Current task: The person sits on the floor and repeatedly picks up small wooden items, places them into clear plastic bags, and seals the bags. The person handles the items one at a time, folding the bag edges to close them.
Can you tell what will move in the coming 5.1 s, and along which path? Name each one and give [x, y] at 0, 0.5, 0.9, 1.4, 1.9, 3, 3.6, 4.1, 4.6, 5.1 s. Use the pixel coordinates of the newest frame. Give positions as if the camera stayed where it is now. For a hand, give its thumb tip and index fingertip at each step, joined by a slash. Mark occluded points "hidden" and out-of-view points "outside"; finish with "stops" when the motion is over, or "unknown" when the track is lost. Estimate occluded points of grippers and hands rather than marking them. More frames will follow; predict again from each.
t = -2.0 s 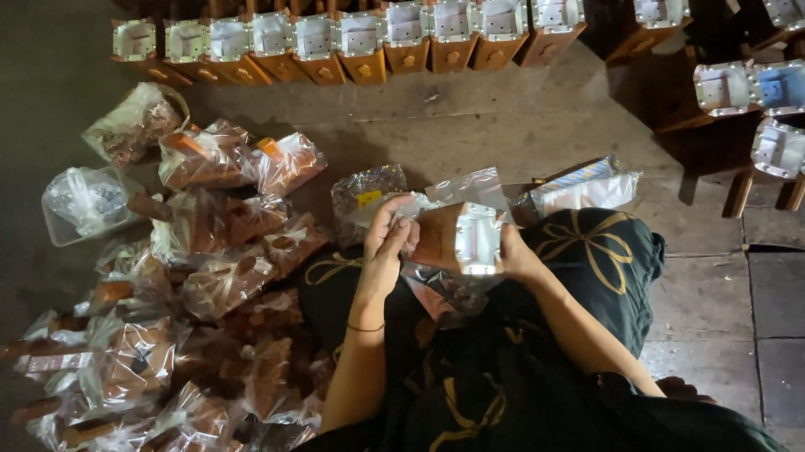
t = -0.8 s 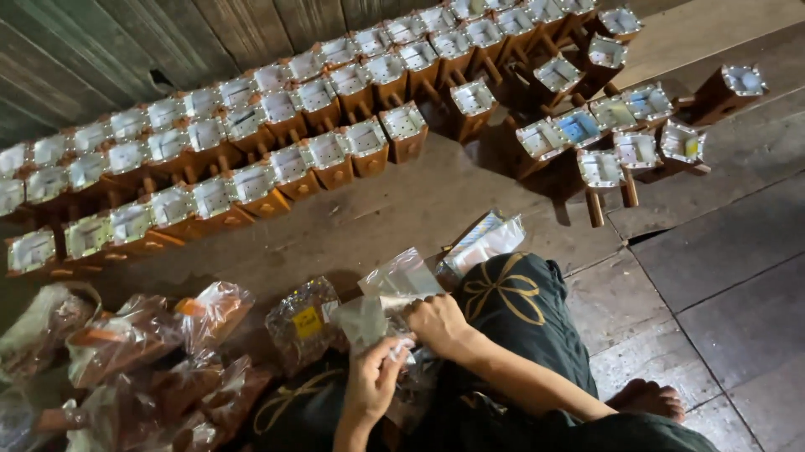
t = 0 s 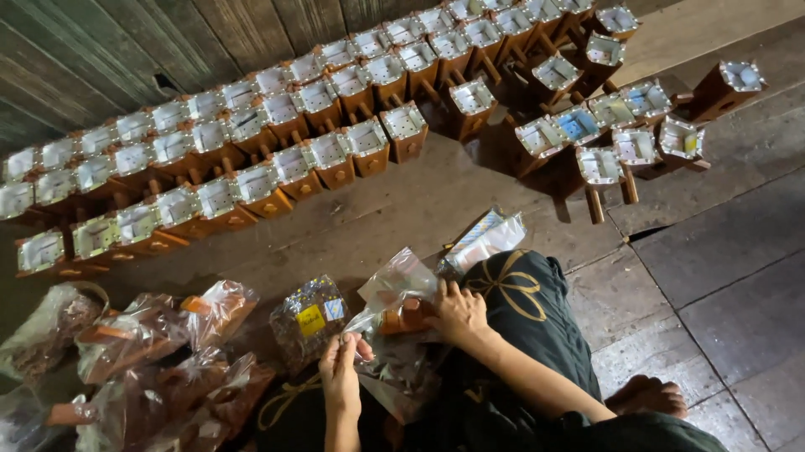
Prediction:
wooden holder with silver top: [405, 318] [389, 321] [387, 308] [384, 313] [383, 316] [382, 320] [382, 321] [384, 318] [386, 311] [386, 311]
left hand: [348, 336]/[361, 341] [351, 342]/[360, 341] [347, 336]/[351, 333] [352, 312]/[355, 304] [329, 304]/[326, 299] [360, 305]/[351, 289] [362, 308]/[367, 293] [335, 323]/[340, 324] [358, 297]/[357, 295] [369, 296]/[360, 276]
right hand: [428, 317]/[441, 285] [422, 282]/[427, 295] [419, 275]/[431, 277] [409, 259]/[405, 264] [381, 280]/[384, 271] [370, 304]/[369, 302] [378, 301]/[375, 299] [413, 294]/[414, 293] [379, 276]/[383, 277] [357, 296]/[365, 288]

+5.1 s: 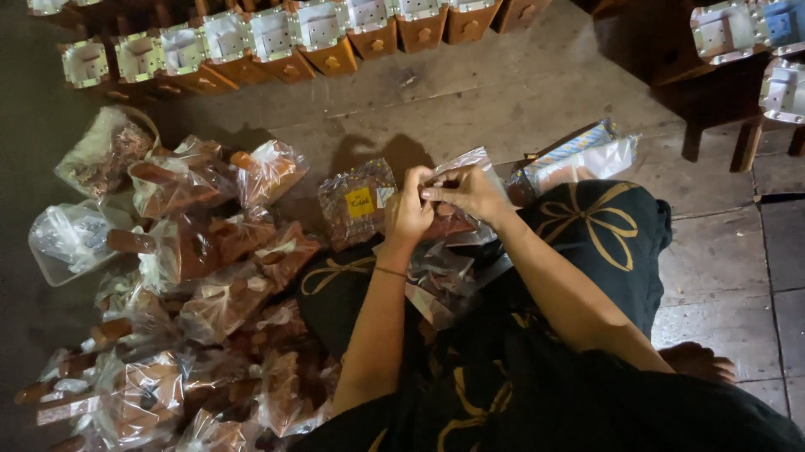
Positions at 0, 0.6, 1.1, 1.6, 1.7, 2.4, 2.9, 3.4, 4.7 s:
wooden holder with silver top: [449, 220] [446, 219] [446, 216] [442, 214] [443, 214] [449, 212] [325, 119] [308, 120] [311, 116]
clear plastic bag: [445, 211] [442, 209] [442, 206] [441, 203] [442, 204] [450, 205] [319, 114] [306, 115] [311, 112]
left hand: [432, 198]/[427, 173] [423, 203]/[421, 178] [422, 190]/[433, 185] [424, 189]/[430, 182] [420, 191]/[427, 181] [448, 207]/[441, 194] [318, 127]/[322, 106] [324, 130]/[297, 106] [373, 261]/[415, 231]
right hand: [422, 198]/[431, 190] [442, 199]/[445, 190] [437, 193]/[439, 185] [437, 192]/[439, 185] [440, 192]/[443, 186] [488, 180]/[489, 170] [498, 179]/[497, 172] [472, 193]/[474, 190] [474, 194]/[490, 183]

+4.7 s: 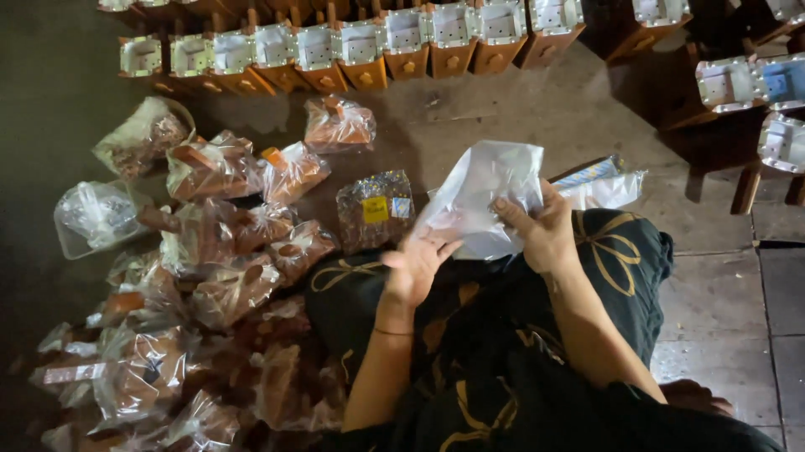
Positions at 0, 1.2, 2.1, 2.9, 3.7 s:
clear plastic bag: [482, 201] [455, 219] [466, 205] [479, 227] [472, 243]
wooden holder with silver top: [780, 151] [780, 151] [780, 151] [775, 155] [601, 193]
left hand: [394, 251]/[435, 229] [388, 228]/[377, 223] [413, 203]/[414, 198] [474, 264]/[478, 258] [448, 251]/[440, 222]
right hand: [492, 200]/[508, 193] [525, 216]/[531, 217] [544, 185]/[533, 166] [715, 191]/[780, 189] [615, 243]/[616, 252]

